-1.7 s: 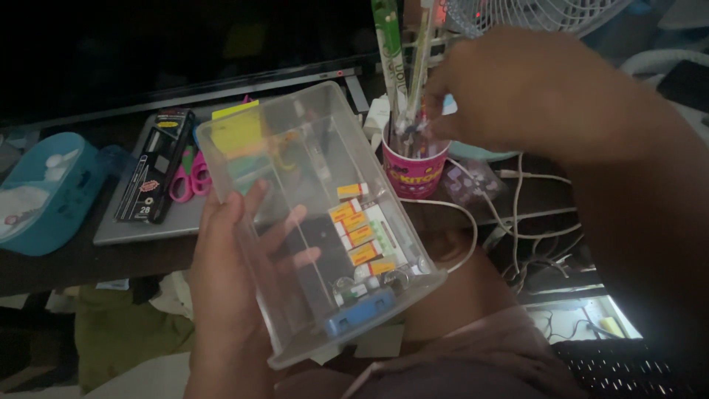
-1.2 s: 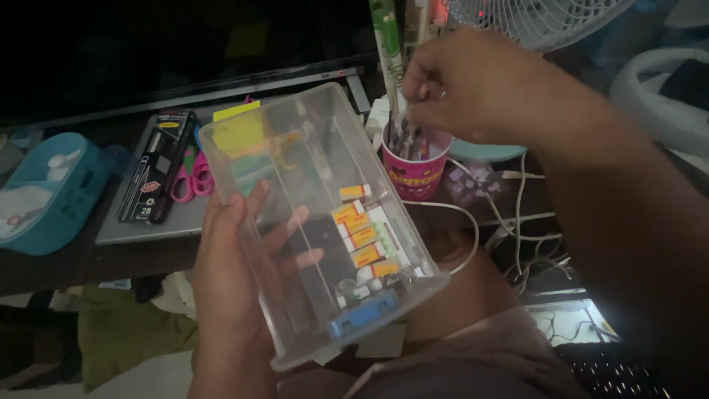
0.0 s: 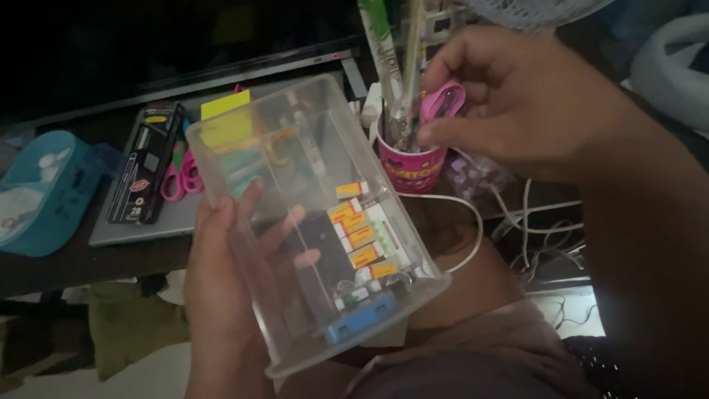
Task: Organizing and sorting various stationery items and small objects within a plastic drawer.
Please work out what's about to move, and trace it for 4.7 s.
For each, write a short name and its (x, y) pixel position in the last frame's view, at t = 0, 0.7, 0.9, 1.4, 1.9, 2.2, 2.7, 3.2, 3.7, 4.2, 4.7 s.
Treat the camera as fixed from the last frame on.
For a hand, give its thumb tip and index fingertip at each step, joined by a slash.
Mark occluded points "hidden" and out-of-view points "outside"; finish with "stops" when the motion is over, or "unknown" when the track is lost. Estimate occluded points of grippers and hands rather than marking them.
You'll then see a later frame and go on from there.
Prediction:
clear plastic drawer: (316, 223) (320, 221) (322, 215) (303, 200) (297, 207) (293, 208) (288, 206) (295, 208) (293, 207) (296, 210) (294, 213)
small pink sharpener: (443, 102) (473, 120) (490, 137) (522, 150) (501, 165) (514, 173) stops
blue and white striped pencil: hidden (443, 150) (443, 150) (443, 150) (443, 150) (443, 150) (443, 150) (438, 166) (445, 156) (436, 148) (422, 142)
left hand: (223, 204)/(236, 184) (231, 202)/(239, 176) (237, 195)/(241, 168) (236, 187)/(232, 150) (227, 188)/(219, 157) (217, 193)/(222, 163) (214, 187)/(208, 160) (224, 196)/(220, 163) (228, 193)/(211, 164) (233, 195)/(216, 161) (230, 192)/(206, 167)
right hand: (432, 135)/(434, 103) (479, 123)/(482, 98) (500, 137)/(508, 122) (534, 136)/(538, 133) (515, 150)/(515, 143) (505, 162)/(514, 145) (511, 157)/(522, 126) (468, 180)/(458, 166) (475, 141)/(476, 132) (465, 117)/(467, 113) (423, 126)/(429, 117)

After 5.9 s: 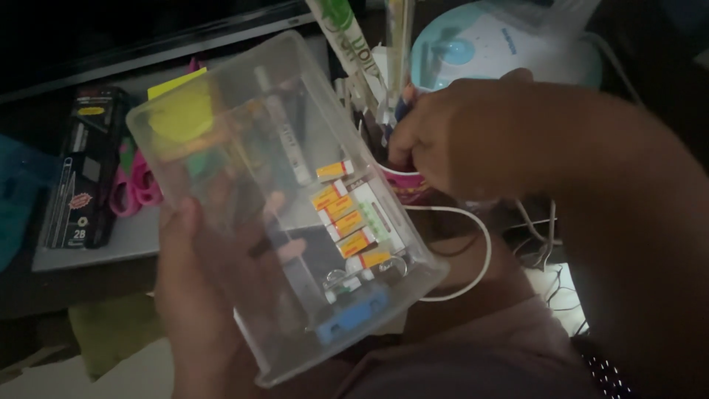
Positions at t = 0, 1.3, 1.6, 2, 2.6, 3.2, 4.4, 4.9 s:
clear plastic drawer: (285, 206) (294, 187) (297, 186) (299, 186) (295, 190) (285, 201) (258, 224) (254, 227)
short black pencil with green end: hidden hidden hidden hidden (443, 75) (403, 120) (254, 337) (232, 359)
left hand: (184, 204)/(182, 154) (191, 194)/(189, 153) (193, 195)/(193, 152) (195, 194)/(192, 153) (193, 201)/(197, 160) (181, 212)/(181, 176) (126, 254)/(134, 191) (121, 258)/(135, 190)
right hand: (435, 149)/(423, 159) (427, 145)/(424, 131) (400, 130)/(424, 142) (401, 141)/(415, 138) (449, 69)/(449, 57) (431, 115)/(368, 96) (346, 339)/(325, 309) (327, 352)/(310, 357)

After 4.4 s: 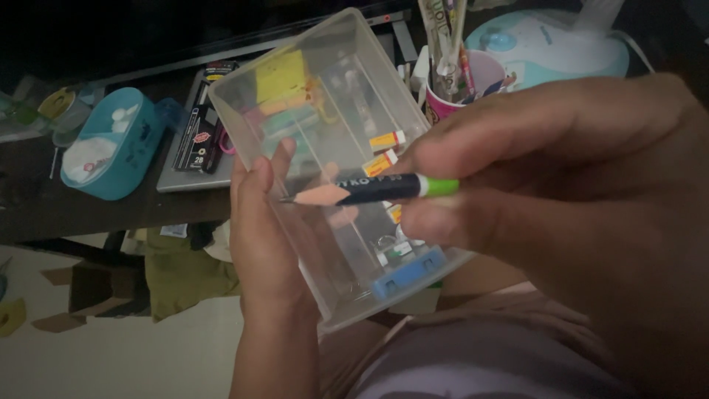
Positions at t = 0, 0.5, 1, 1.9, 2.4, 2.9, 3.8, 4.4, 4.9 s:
clear plastic drawer: (341, 172) (338, 173) (336, 174) (335, 176) (331, 174) (328, 176) (326, 181) (321, 183) (340, 180)
short black pencil with green end: (371, 191) (361, 194) (350, 187) (444, 142) (476, 156) hidden hidden hidden hidden
small white and green tube: (399, 252) (399, 252) (399, 252) (399, 252) (399, 252) (399, 252) (399, 252) (350, 241) (355, 257)
left hand: (252, 164)/(253, 130) (249, 166)/(254, 130) (245, 170)/(253, 136) (235, 173)/(244, 132) (236, 175)/(236, 135) (232, 176)/(234, 132) (233, 174)/(239, 133) (225, 176)/(235, 138) (246, 174)/(241, 135)
right hand: (435, 206)/(427, 175) (420, 210)/(421, 188) (411, 212)/(400, 179) (466, 104)/(460, 111) (444, 95)/(426, 98) (406, 154)/(381, 131) (409, 262)/(383, 241) (379, 256)/(386, 231) (375, 269)/(370, 251)

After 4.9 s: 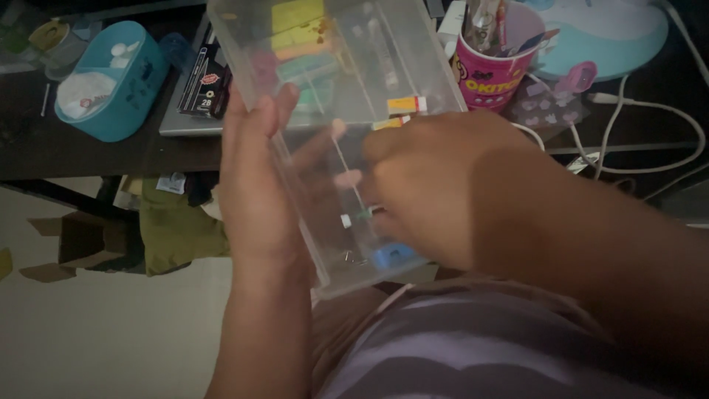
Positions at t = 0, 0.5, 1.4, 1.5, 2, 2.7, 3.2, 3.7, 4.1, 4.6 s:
clear plastic drawer: (357, 127) (371, 130) (381, 114) (380, 113) (387, 109) (380, 109) (393, 111) (382, 116) (371, 124) (326, 137)
short black pencil with green end: hidden hidden (699, 64) (681, 72) hidden hidden hidden (655, 76) hidden hidden
small white and green tube: (363, 215) (429, 176) (652, 61) (644, 66) (645, 95) (625, 98) (622, 96) hidden hidden hidden
bunch of yellow-sleeved erasers: (394, 120) (394, 120) (394, 120) (394, 120) (394, 120) (394, 120) (394, 120) (394, 120) (394, 120) (366, 149)
left hand: (257, 106)/(249, 68) (274, 102)/(287, 80) (309, 77)/(317, 60) (310, 77)/(316, 63) (331, 64)/(318, 37) (305, 74)/(311, 62) (306, 83)/(300, 64) (292, 91)/(282, 65) (272, 96)/(275, 67) (216, 115)/(219, 80)
right hand: (388, 225)/(383, 208) (434, 205)/(428, 177) (633, 76)/(644, 57) (627, 82)/(636, 63) (621, 112)/(628, 93) (610, 125)/(621, 93) (602, 125)/(609, 90) (605, 88)/(607, 69) (466, 129)/(448, 89) (395, 122)/(367, 97)

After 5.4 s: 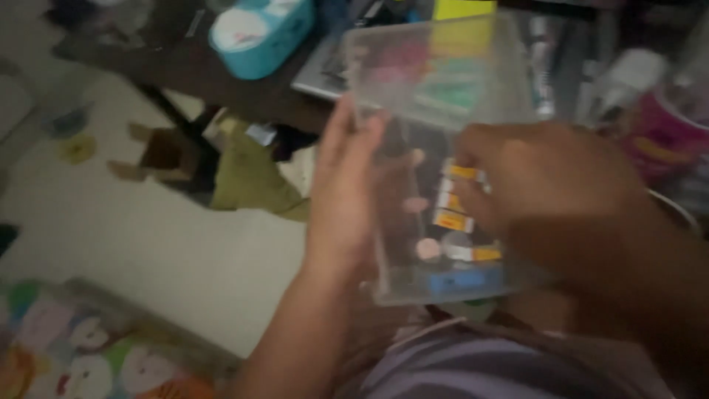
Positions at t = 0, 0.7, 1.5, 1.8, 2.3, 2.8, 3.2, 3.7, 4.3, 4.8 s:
bunch of yellow-sleeved erasers: (456, 197) (445, 194) (454, 199) (454, 201) (458, 204) (457, 201) (465, 193) (448, 204) (446, 187) (461, 206)
right hand: (452, 189)/(463, 165) (448, 183)/(454, 168) (458, 179)/(467, 159) (458, 186)/(468, 166) (461, 211)/(464, 186) (468, 212)/(474, 181) (462, 192)/(478, 159) (460, 229)/(457, 183) (451, 208)/(460, 170) (460, 236)/(461, 187)

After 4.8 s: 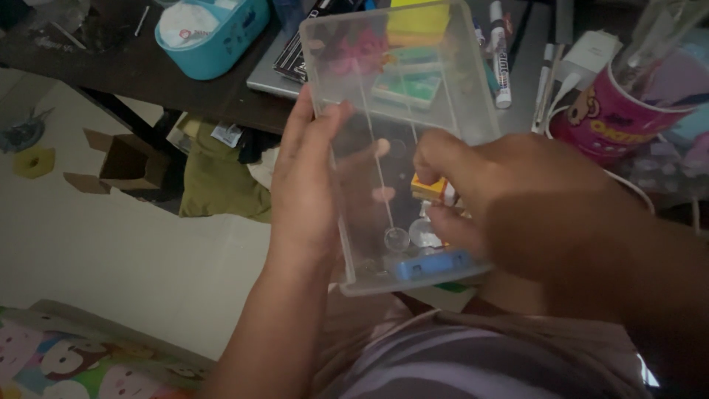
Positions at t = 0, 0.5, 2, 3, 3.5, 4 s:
clear plastic drawer: (405, 150) (411, 154) (419, 160) (420, 161) (410, 160) (383, 145)
short black pencil with green end: hidden hidden hidden hidden (505, 193) (533, 138)
bunch of yellow-sleeved erasers: (432, 193) (437, 207) (452, 187) (457, 201) (466, 188) (490, 134)
left hand: (330, 112)/(314, 85) (342, 117)/(330, 83) (355, 122)/(338, 86) (347, 124)/(333, 91) (339, 119)/(328, 87) (302, 107)/(296, 72)
right hand: (427, 223)/(425, 174) (434, 245)/(435, 191) (442, 215)/(457, 169) (441, 228)/(461, 188) (445, 231)/(471, 185) (458, 175)/(501, 150)

